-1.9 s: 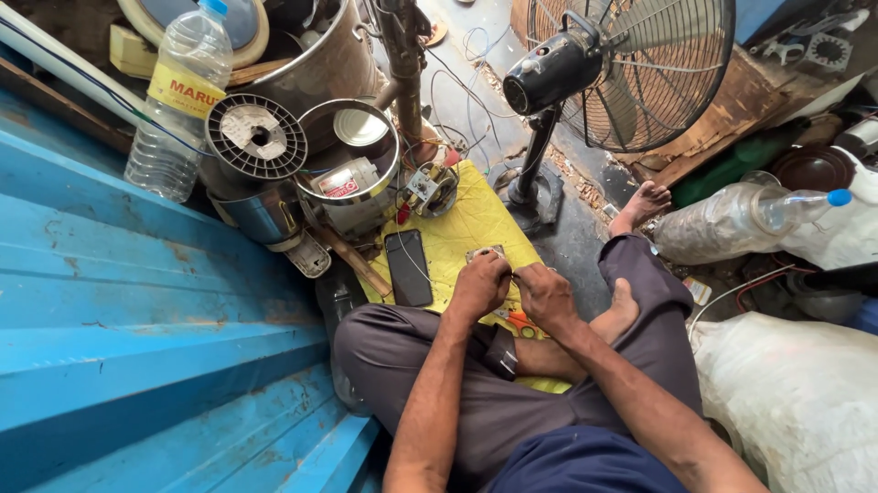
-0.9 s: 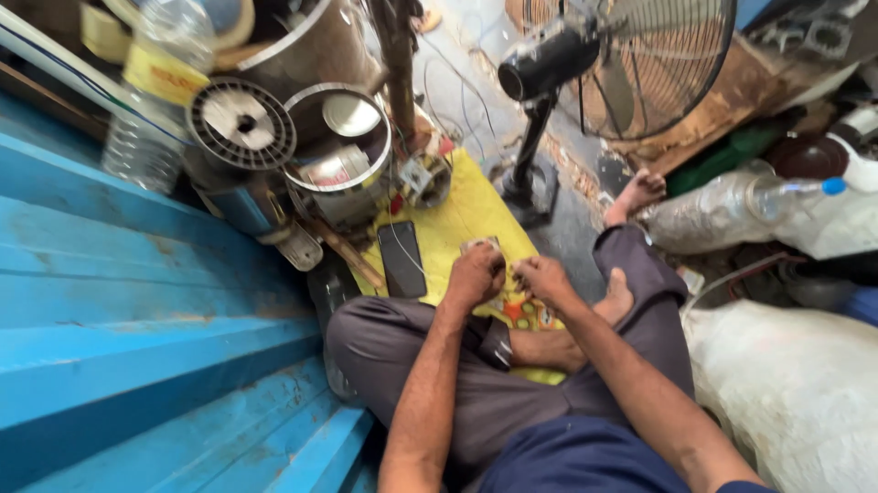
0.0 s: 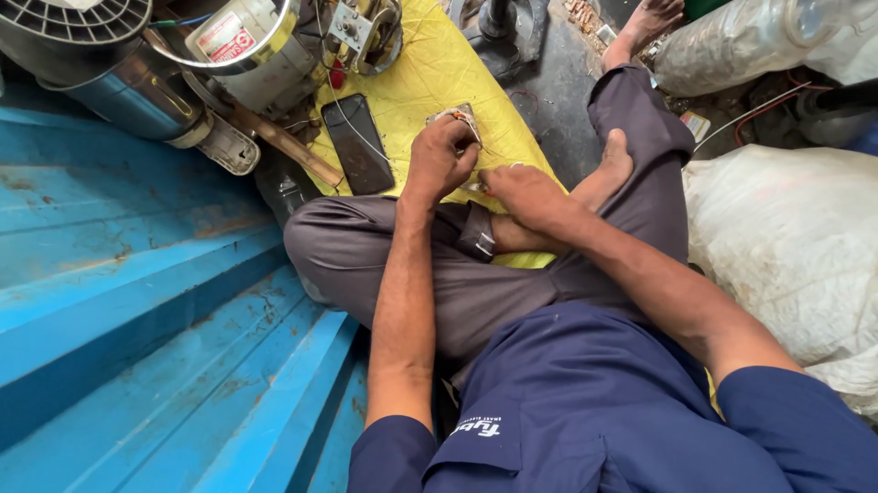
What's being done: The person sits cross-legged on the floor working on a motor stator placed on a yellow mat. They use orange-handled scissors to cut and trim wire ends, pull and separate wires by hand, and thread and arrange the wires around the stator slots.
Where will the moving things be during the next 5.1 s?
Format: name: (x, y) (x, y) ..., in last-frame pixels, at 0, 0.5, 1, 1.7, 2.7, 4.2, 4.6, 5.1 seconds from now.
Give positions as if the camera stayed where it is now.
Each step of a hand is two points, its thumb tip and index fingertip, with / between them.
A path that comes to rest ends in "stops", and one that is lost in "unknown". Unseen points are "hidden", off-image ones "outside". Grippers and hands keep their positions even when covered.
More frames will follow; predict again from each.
orange-handled scissors: (480, 189) (502, 200) (499, 181) (508, 189) (493, 176) (500, 202) stops
left hand: (474, 146)/(470, 142) (470, 142)/(465, 138) (469, 142)/(465, 137) (461, 141)/(457, 139) (462, 140)/(458, 141) (429, 111)/(427, 108) (478, 150)/(475, 144) (478, 144)/(471, 143)
right hand: (500, 195)/(491, 183) (515, 207)/(496, 191) (513, 187)/(490, 176) (525, 196)/(499, 186) (503, 181)/(484, 169) (491, 156)/(491, 142) (483, 152)/(483, 140) (492, 141)/(495, 147)

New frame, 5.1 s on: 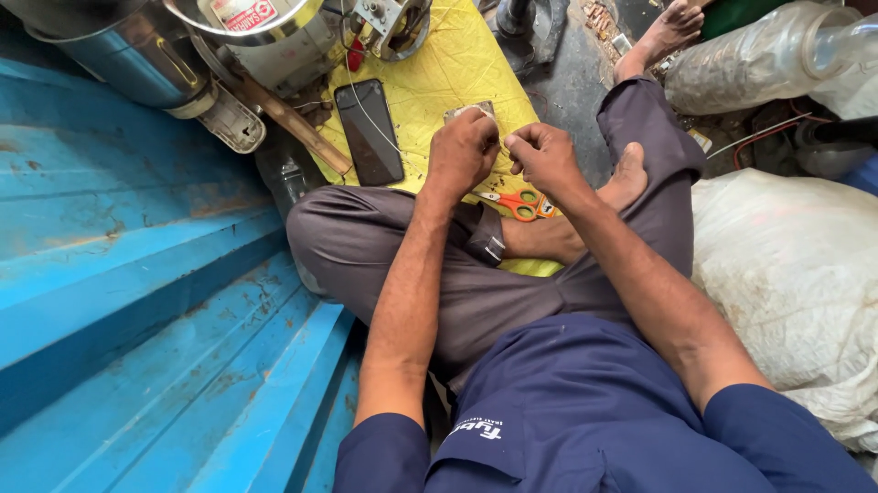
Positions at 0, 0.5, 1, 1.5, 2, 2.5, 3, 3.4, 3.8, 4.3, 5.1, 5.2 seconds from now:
right hand: (508, 138)/(510, 145) (513, 139)/(513, 149) (517, 143)/(520, 129) (509, 146)/(508, 132) (511, 142)/(512, 137) (516, 150)/(504, 126) (511, 140)/(503, 129) (507, 136)/(505, 125) (506, 133)/(506, 123) (508, 134)/(501, 125) (515, 132)/(507, 124) (521, 128)/(514, 117)

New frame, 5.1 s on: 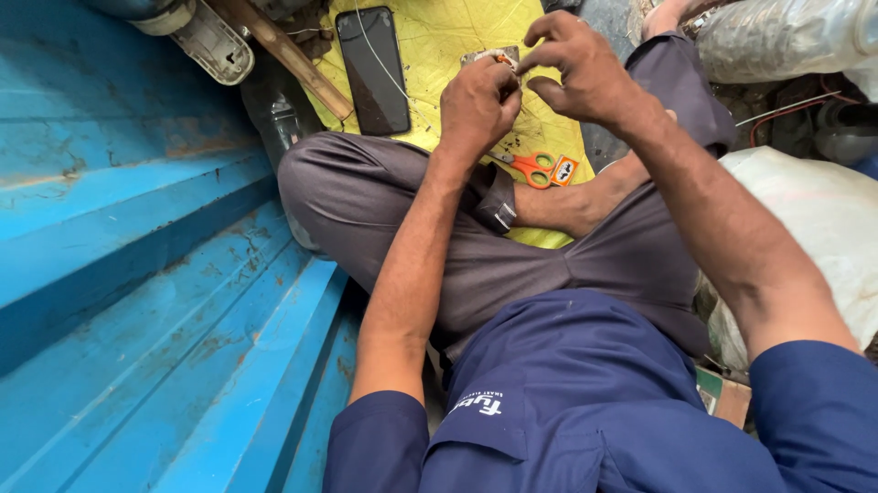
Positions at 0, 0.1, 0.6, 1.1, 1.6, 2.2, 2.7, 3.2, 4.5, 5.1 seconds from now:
square motor stator with copper windings: (492, 68) (499, 75) (493, 87) (493, 87) (493, 87) (493, 87) (493, 87) (493, 75) (496, 73) (499, 59)
left hand: (516, 87)/(508, 88) (515, 93)/(504, 81) (510, 73)/(517, 63) (507, 69)/(509, 67) (436, 44)/(445, 13) (459, 45)/(464, 38) (497, 58)/(503, 50) (408, 29)/(405, 13) (472, 44)/(462, 27) (513, 27)/(500, 8)
right hand: (536, 84)/(529, 74) (544, 80)/(538, 66) (527, 77)/(528, 82) (519, 79)/(520, 82) (525, 81)/(528, 79) (518, 68)/(519, 58) (512, 70)/(513, 56) (511, 63)/(515, 60) (527, 50)/(524, 26) outside

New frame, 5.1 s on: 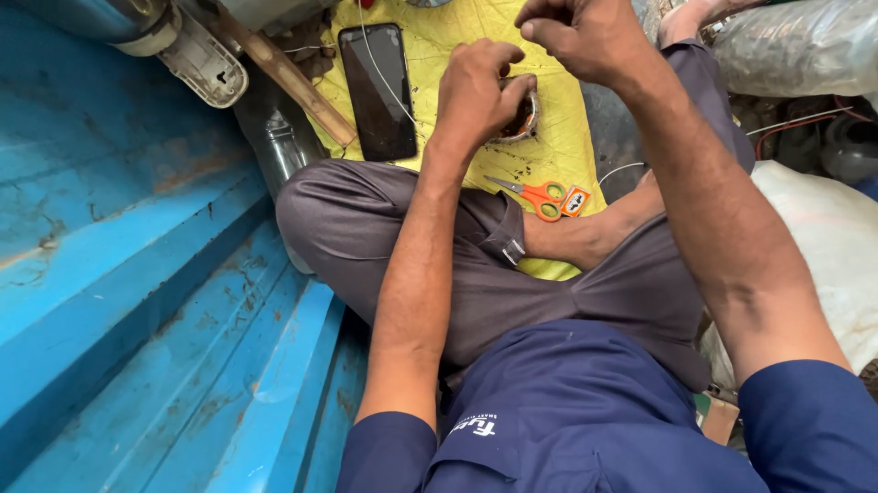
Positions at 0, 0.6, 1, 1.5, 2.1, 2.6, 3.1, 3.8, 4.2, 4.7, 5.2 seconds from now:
square motor stator with copper windings: (513, 108) (502, 110) (502, 110) (501, 115) (507, 119) (505, 115) (509, 131) (499, 131) (503, 124) (497, 113) (487, 114)
left hand: (531, 79)/(517, 58) (463, 22)/(472, 3) (420, 6)/outside (507, 91)/(479, 72) (483, 83)/(459, 74) (488, 102)/(478, 98) (491, 120)/(494, 99) (497, 109)/(499, 91) (481, 107)/(479, 93) (476, 88)/(481, 70) (531, 174)/(525, 173)
right hand: (531, 28)/(528, 25) (516, 82)/(522, 64) (536, 19)/(540, 24) unknown

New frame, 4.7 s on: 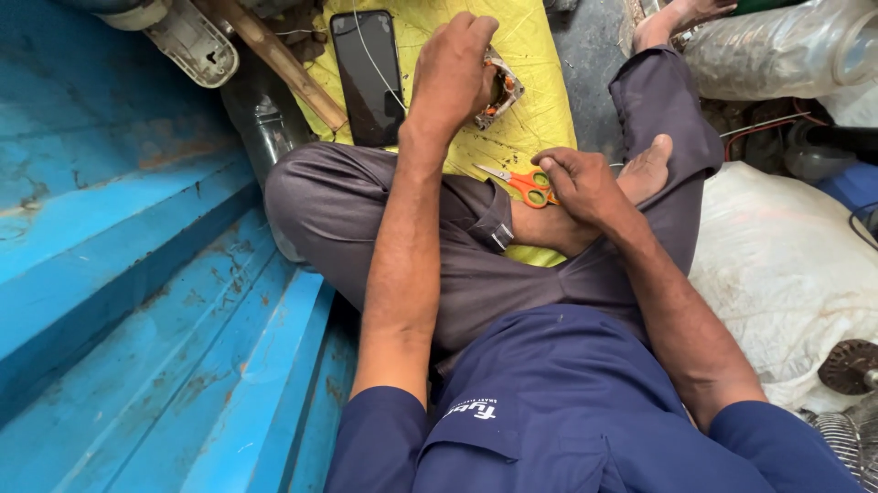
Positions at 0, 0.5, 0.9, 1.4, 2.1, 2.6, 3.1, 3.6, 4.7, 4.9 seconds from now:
left hand: (474, 62)/(480, 43) (527, 151)/(521, 150) (550, 191)/(545, 187) (512, 184)/(526, 168) (511, 177)/(509, 176) (506, 174)/(504, 172) (508, 178)/(506, 179) (511, 176)/(508, 178) (522, 186)/(519, 187) (550, 218)/(548, 214)
right hand: (546, 162)/(539, 160) (561, 182)/(558, 166) (517, 131)/(506, 140) (528, 154)/(523, 163) (516, 107)/(517, 110) (514, 113)/(513, 113) (536, 104)/(531, 108) (529, 111)/(532, 109) (569, 123)/(571, 123) (583, 144)/(584, 141)

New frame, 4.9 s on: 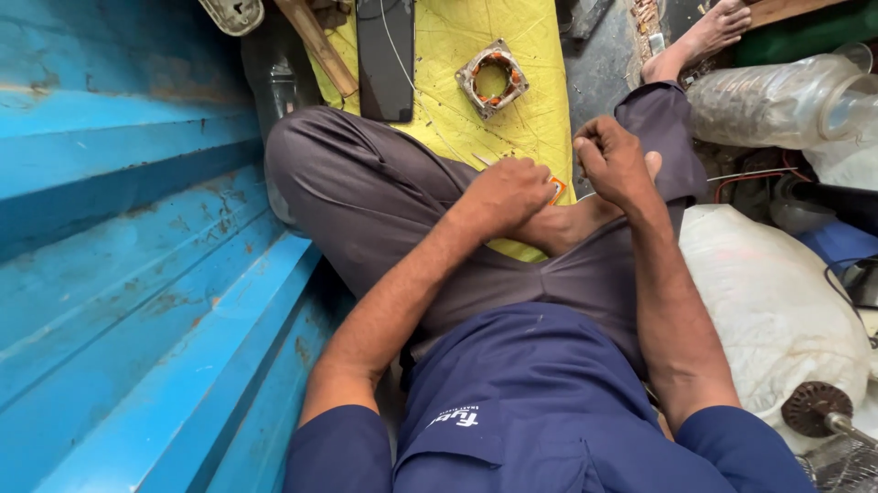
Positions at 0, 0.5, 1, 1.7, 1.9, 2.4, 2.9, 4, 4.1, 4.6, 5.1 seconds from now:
left hand: (542, 201)/(540, 197) (448, 53)/(442, 41) (454, 49)/(444, 39) (458, 45)/(447, 37) (459, 45)/(447, 37) (458, 44)/(448, 38) (463, 54)/(449, 60) (489, 120)/(479, 118) (482, 117)/(480, 114) (482, 105)/(475, 103) (464, 135)/(462, 125)
right hand: (581, 141)/(582, 140) (576, 126)/(582, 115) (527, 98)/(535, 90) (526, 89)/(530, 99) (527, 94)/(535, 102) (503, 115)/(513, 111) (497, 122)/(503, 123) (480, 145)/(477, 136) (478, 154)/(476, 143) (500, 154)/(500, 145) (512, 128)/(518, 126)

